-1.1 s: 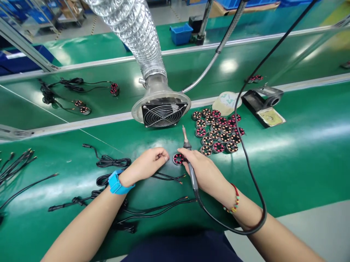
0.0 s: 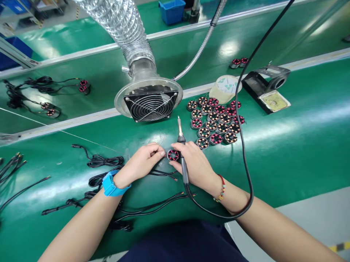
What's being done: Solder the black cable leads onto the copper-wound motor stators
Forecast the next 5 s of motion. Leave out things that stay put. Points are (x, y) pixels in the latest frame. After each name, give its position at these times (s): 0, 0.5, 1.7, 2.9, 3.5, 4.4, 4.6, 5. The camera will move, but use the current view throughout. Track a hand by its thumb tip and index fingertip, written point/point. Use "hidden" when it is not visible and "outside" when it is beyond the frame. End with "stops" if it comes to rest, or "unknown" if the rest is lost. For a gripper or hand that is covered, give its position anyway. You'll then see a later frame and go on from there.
soldering iron: (183, 156) (182, 160) (191, 164) (188, 165) (215, 184) (218, 181) (209, 178) (185, 160)
thin silver solder wire: (66, 132) (63, 132) (56, 125) (52, 126) (72, 133) (87, 138) (85, 138) (78, 136)
left hand: (165, 151)/(162, 158) (165, 151)/(162, 157) (162, 153)/(161, 156) (167, 166)/(164, 170) (164, 154)/(163, 158) stops
right hand: (171, 160)/(170, 146) (170, 163)/(167, 151) (171, 155)/(177, 138) (169, 164)/(173, 151) (192, 167)/(190, 159) (192, 167)/(190, 162) (187, 168)/(184, 156) (177, 153)/(169, 140)

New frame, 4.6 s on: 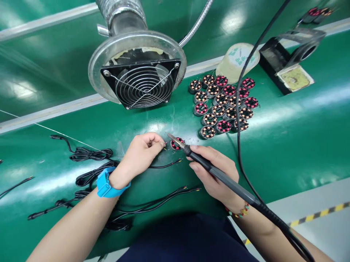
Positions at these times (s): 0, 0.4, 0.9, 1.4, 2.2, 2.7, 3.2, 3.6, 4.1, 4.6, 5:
soldering iron: (221, 177) (188, 153) (183, 156) (185, 157) (188, 154) (191, 154) (184, 151) (236, 178) (240, 194) stops
bundled black cable: (92, 154) (88, 157) (83, 160) (83, 160) (86, 159) (85, 159) (87, 158) (89, 157) (92, 156) stops
thin silver solder wire: (55, 132) (42, 129) (28, 127) (26, 126) (37, 114) (38, 118) (44, 123) (49, 120) (61, 124) (66, 126) (66, 126)
right hand: (191, 163)/(188, 151) (179, 145)/(169, 131) (172, 150)/(163, 138) (170, 151)/(165, 135) (174, 151)/(170, 131) (175, 148)/(171, 131) (174, 144)/(164, 130) (197, 156)/(191, 138) (197, 171)/(202, 167) stops

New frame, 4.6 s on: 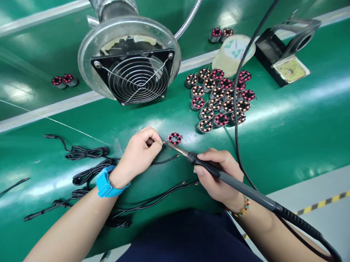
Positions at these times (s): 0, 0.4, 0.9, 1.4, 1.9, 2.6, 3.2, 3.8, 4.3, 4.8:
soldering iron: (238, 186) (238, 185) (224, 176) (177, 145) (178, 146) (187, 146) (183, 145) (235, 178) (240, 186) (239, 186)
thin silver solder wire: (57, 122) (58, 122) (54, 121) (43, 117) (34, 124) (39, 103) (45, 109) (50, 117) (63, 119) (67, 122)
left hand: (158, 143)/(159, 147) (158, 143)/(160, 147) (157, 143)/(159, 147) (158, 142)/(159, 145) (157, 138)/(156, 139) (160, 143)/(162, 148) stops
right hand: (195, 165)/(199, 161) (195, 165)/(199, 160) (191, 161)/(189, 143) (172, 140)/(160, 130) (170, 145)/(161, 132) (171, 143)/(169, 124) (171, 139)/(162, 125) (200, 158)/(201, 148) (196, 164)/(197, 157) (195, 164)/(196, 159)

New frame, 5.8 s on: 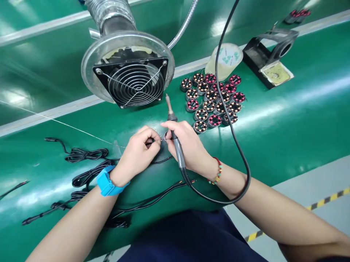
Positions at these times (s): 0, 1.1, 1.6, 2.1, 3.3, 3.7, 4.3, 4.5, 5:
soldering iron: (177, 143) (187, 134) hidden hidden (178, 146) (175, 145) (175, 144) (174, 146) (201, 139)
red-wound motor stator: (167, 136) (170, 138) (170, 138) (170, 138) (168, 138) (167, 139) (166, 142) (157, 136) (135, 120)
bundled black cable: (87, 154) (83, 158) (83, 158) (83, 158) (82, 156) (83, 157) (83, 157) (81, 161) (75, 156)
pair of motor stators: hidden (58, 80) (7, 92) hidden hidden hidden hidden hidden hidden
thin silver solder wire: (60, 122) (34, 121) (34, 121) (34, 121) (34, 121) (34, 121) (34, 121) (34, 121) outside
left hand: (155, 142)/(158, 145) (69, 87)/(60, 80) (59, 74)/(56, 76) unknown
right hand: (170, 139)/(159, 127) (178, 137)/(171, 124) unknown

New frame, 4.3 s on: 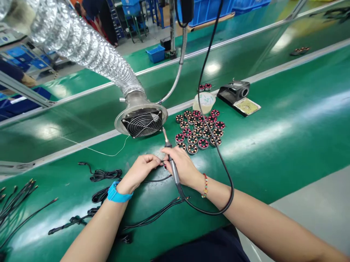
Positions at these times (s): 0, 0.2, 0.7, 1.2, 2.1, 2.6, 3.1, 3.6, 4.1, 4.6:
soldering iron: (172, 164) (171, 165) (188, 158) (189, 153) (177, 168) (173, 167) (171, 166) (173, 167) (174, 169) (171, 174)
red-wound motor stator: (166, 163) (159, 158) (143, 147) stops
copper-wound motor stator: hidden hidden hidden (179, 148) (165, 164) (166, 164) (165, 165) (166, 164) (166, 165) (164, 171)
bundled black cable: (106, 175) (104, 178) (98, 176) (105, 176) stops
thin silver solder wire: (90, 148) (90, 148) (70, 143) (35, 152) (61, 151) (75, 156) (77, 160) (94, 125) (82, 161) (81, 147)
left hand: (162, 161)/(161, 168) (162, 163)/(160, 170) (123, 143)/(123, 143) (131, 156)/(132, 157) (163, 169)/(160, 173) (158, 163)/(157, 169) (162, 166)/(159, 173) (154, 163)/(157, 167) (159, 164)/(158, 171) (159, 165)/(156, 169)
right hand: (167, 161)/(159, 152) (167, 161)/(159, 151) (179, 153)/(172, 143) (187, 150)/(177, 142) (177, 167)/(163, 157) (166, 169)/(160, 157) (162, 167)/(159, 157) (164, 169)/(160, 156) (165, 171)/(160, 156) (162, 173)/(156, 163)

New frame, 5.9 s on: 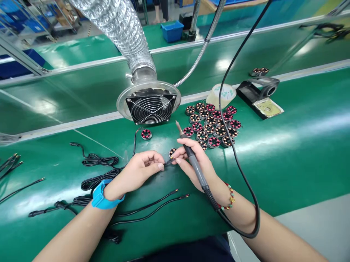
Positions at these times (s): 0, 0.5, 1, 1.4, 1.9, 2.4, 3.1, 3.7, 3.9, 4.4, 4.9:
soldering iron: (195, 164) (191, 164) (193, 164) (190, 167) (217, 171) (224, 167) (209, 167) (183, 160) (178, 159) (183, 160) (201, 167)
bundled black cable: (100, 180) (100, 179) (101, 179) (101, 178) (95, 177) stops
thin silver solder wire: (66, 125) (67, 128) (68, 125) (67, 137) (73, 129) (82, 132) (83, 133) (76, 132) (72, 134) (74, 119) (81, 131)
left hand: (165, 165)/(162, 166) (165, 167)/(165, 168) (168, 162)/(160, 176) (171, 167)/(168, 173) (162, 154)/(164, 159) (163, 153)/(164, 159) (162, 153)/(164, 158) (160, 153)/(162, 155) (158, 155)/(158, 156) (162, 159)/(163, 162) (162, 161)/(164, 165)
right hand: (178, 159)/(178, 142) (174, 163)/(174, 147) (174, 163)/(176, 144) (173, 165)/(172, 151) (185, 155)/(180, 152) (188, 156)/(185, 156) (182, 156)/(179, 146) (173, 157)/(166, 144) (171, 157)/(164, 146) (170, 158)/(167, 143) (182, 153)/(176, 140)

